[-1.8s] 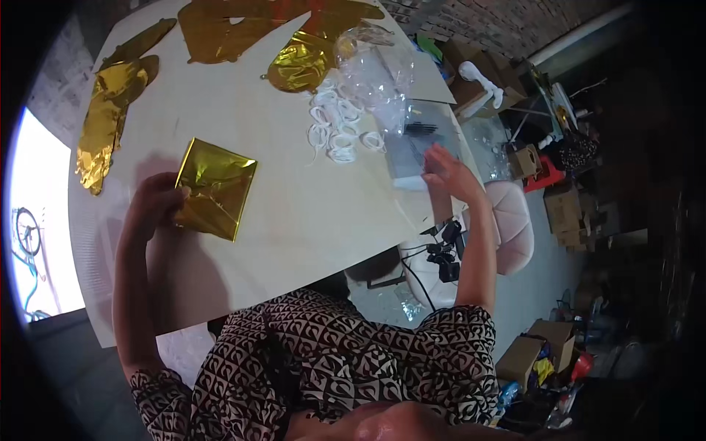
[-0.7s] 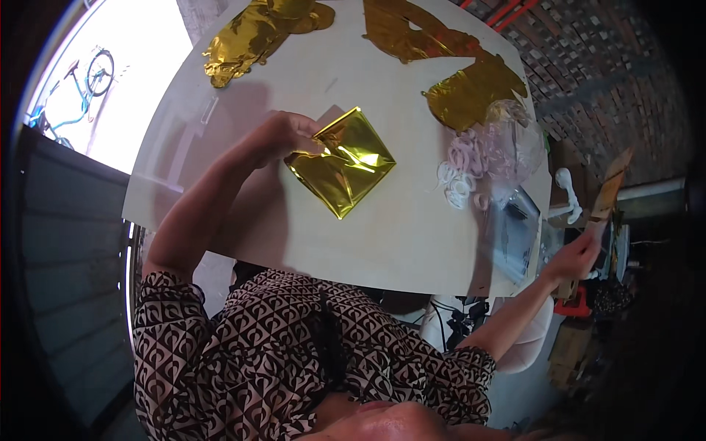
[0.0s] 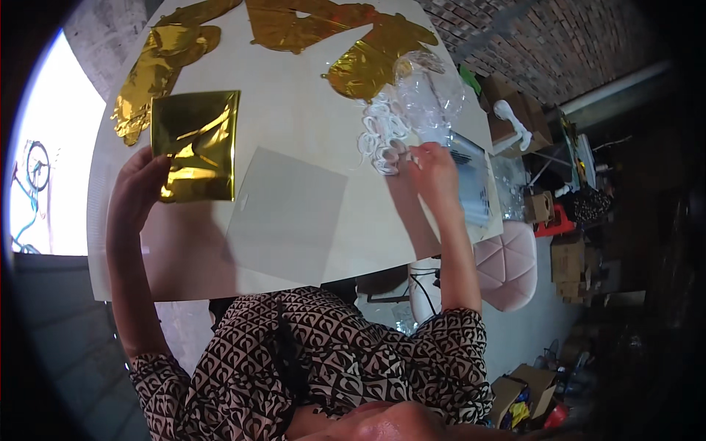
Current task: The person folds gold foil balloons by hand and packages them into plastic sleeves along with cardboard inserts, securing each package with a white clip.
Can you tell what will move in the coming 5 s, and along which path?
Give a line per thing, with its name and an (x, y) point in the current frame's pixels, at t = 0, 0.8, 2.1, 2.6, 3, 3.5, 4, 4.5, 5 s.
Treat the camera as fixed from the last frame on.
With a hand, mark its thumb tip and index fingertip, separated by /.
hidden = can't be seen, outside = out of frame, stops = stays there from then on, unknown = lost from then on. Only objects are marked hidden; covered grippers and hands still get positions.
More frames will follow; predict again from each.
folded gold foil balloon: (196, 147) (296, 222) (278, 217) (279, 221) (283, 223) (289, 226) (300, 219) (306, 217) (309, 215)
left hand: (161, 155)/(171, 151) (256, 216)/(264, 213) (256, 215)/(252, 207) (258, 215)/(253, 210) (252, 227)/(243, 212) (266, 234)/(270, 200) (272, 230)/(274, 198) (277, 226)/(279, 195) (273, 219)/(280, 189)
right hand: (409, 163)/(409, 149) (343, 204)/(336, 193) (299, 254)/(285, 195) unknown

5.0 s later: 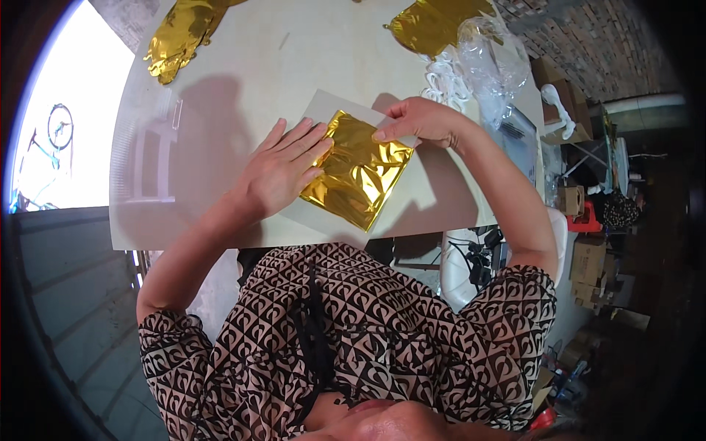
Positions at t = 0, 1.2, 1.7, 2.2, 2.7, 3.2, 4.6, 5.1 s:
folded gold foil balloon: (355, 170) (308, 126) (259, 136) (255, 125) (187, 123) (171, 152) (185, 134) (182, 137)
gray cardboard insert: (344, 163) (276, 129) (274, 131) (273, 120) (197, 119) (170, 148) (168, 135) (161, 141)
clear plastic sleeve with printed text: hidden hidden (506, 148) (499, 142) (400, 152) (325, 117) (325, 135) (324, 138)
left hand: (314, 170)/(326, 137) (302, 153)/(308, 129) (238, 160)/(246, 146) (230, 145)/(237, 130) (164, 152)/(174, 131) (149, 176)/(157, 156) (164, 147)/(175, 145) (161, 152)/(172, 147)
right hand: (376, 139)/(378, 134) (339, 194)/(346, 125) (516, 162)/(519, 147) (514, 177)/(517, 168) (508, 174)/(506, 158) (361, 151)/(353, 133) (309, 140)/(287, 135) (310, 136)/(281, 130)

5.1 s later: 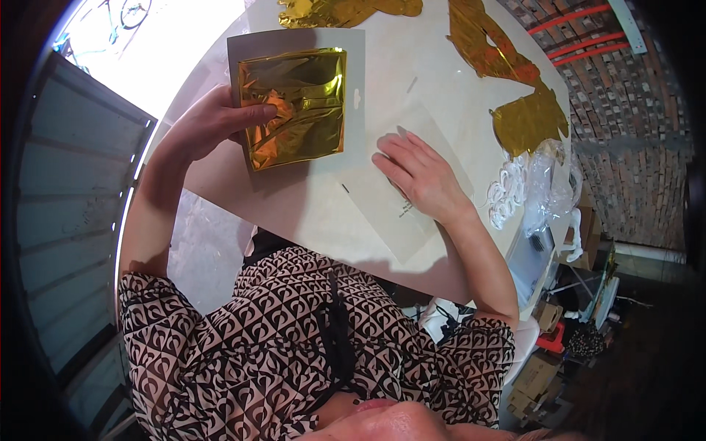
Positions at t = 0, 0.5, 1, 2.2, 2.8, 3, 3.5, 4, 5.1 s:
folded gold foil balloon: (295, 108) (292, 113) (295, 117) (299, 126) (306, 126) (307, 131) (308, 135) (314, 137) (320, 141)
gray cardboard insert: (300, 105) (298, 108) (302, 111) (306, 123) (314, 122) (316, 126) (316, 134) (320, 137) (321, 142)
clear plastic sleeve with printed text: (406, 182) (406, 182) (408, 185) (407, 189) (409, 161) (402, 149) (405, 151) (406, 158) (405, 174)
left hand: (272, 109)/(275, 108) (273, 112)/(275, 115) (273, 117)/(275, 118) (276, 127)/(279, 125) (286, 125)/(288, 122) (290, 128)/(291, 125) (292, 130)/(294, 130) (297, 132)/(301, 132) (309, 138)/(309, 135)
right hand: (396, 174)/(378, 157) (391, 172)/(384, 157) (401, 166)/(394, 156) (395, 181)/(396, 173) (388, 162)/(378, 157) (383, 165)/(374, 159) (377, 160)/(369, 155) (388, 124)/(385, 119) (399, 153)/(386, 143)

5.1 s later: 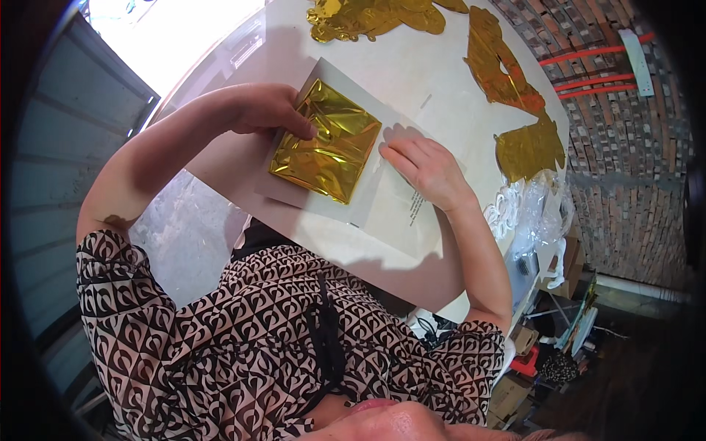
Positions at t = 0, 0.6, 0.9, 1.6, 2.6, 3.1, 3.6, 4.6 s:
folded gold foil balloon: (325, 141) (332, 142) (329, 143) (340, 153) (346, 159) (349, 160) (354, 162) (378, 173)
gray cardboard insert: (327, 142) (335, 144) (334, 144) (344, 156) (351, 164) (355, 163) (361, 166) (388, 178)
clear plastic sleeve with printed text: (404, 185) (399, 185) (396, 191) (390, 204) (388, 206) (386, 206) (398, 197) (412, 199)
left hand: (315, 136)/(315, 133) (317, 136)/(314, 134) (314, 135)/(311, 134) (329, 142)/(327, 139) (338, 147)/(332, 144) (339, 150)/(334, 146) (347, 154)/(338, 150) (365, 164)/(353, 161)
right hand: (401, 164)/(390, 152) (400, 159)/(394, 154) (401, 162)/(397, 159) (393, 180)/(393, 173) (409, 160)/(404, 159) (396, 203)/(426, 138) (371, 228)/(420, 154) (378, 232)/(417, 148)

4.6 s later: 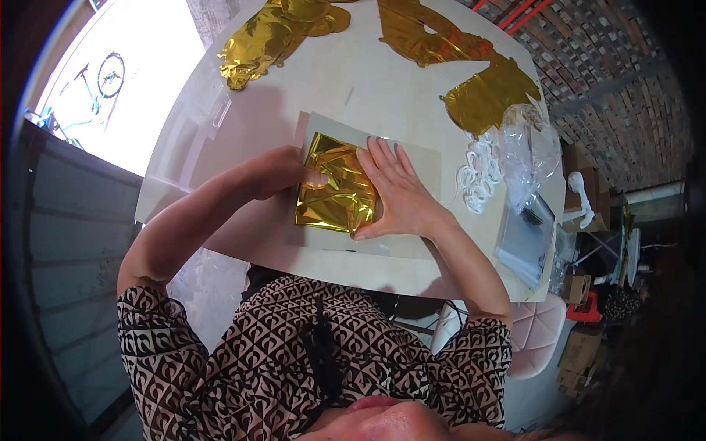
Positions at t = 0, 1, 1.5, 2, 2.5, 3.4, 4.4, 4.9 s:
folded gold foil balloon: (339, 185) (350, 145) (354, 149) (352, 158) (350, 217) (361, 203) (352, 165) (362, 173)
gray cardboard insert: (350, 186) (354, 137) (354, 143) (352, 150) (357, 215) (365, 203) (357, 163) (367, 168)
clear plastic sleeve with printed text: (381, 196) (371, 123) (375, 130) (378, 138) (379, 223) (382, 204) (371, 144) (381, 148)
left hand: (323, 182)/(316, 183) (326, 153)/(335, 149) (332, 160)/(342, 151) (330, 168)/(339, 157) (325, 208)/(327, 200) (345, 208)/(349, 194) (333, 185)/(340, 170) (314, 186)/(336, 171)
right hand: (359, 239)/(364, 147) (456, 187)/(447, 176) (392, 165)/(394, 142) (429, 209)/(442, 203) (410, 184)/(395, 165) (371, 146)/(363, 113) (392, 187)/(390, 172) (404, 195)/(403, 181)

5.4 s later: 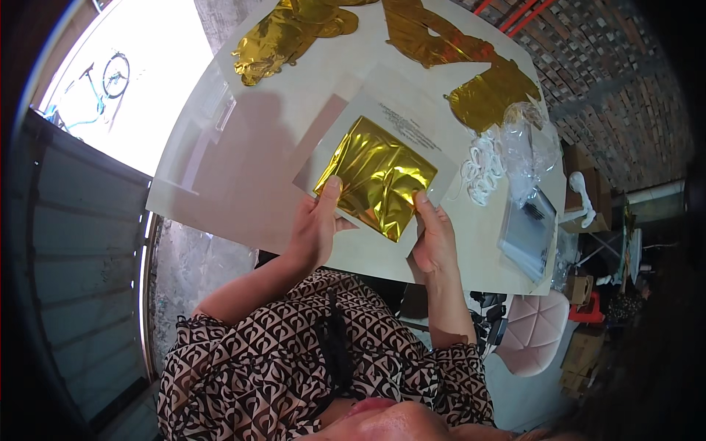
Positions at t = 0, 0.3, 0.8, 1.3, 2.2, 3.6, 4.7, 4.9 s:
folded gold foil balloon: (375, 178) (366, 183) (366, 190) (363, 186) (368, 175) stops
clear plastic sleeve with printed text: (392, 153) (376, 165) (374, 174) (372, 172) (372, 167) (370, 177) stops
left hand: (334, 179)/(356, 178) (330, 177)/(350, 176) (346, 218)/(356, 205) (355, 221)/(361, 209) (356, 215)/(360, 214) (338, 263)/(341, 245) (335, 256)/(346, 238) (337, 242)/(347, 222)
right hand: (422, 195)/(412, 187) (408, 240)/(426, 221) (384, 243)/(377, 228) (378, 243)/(370, 225) (378, 234)/(373, 214) (369, 232)/(374, 223) (391, 225)/(395, 216) (402, 229)/(406, 219)

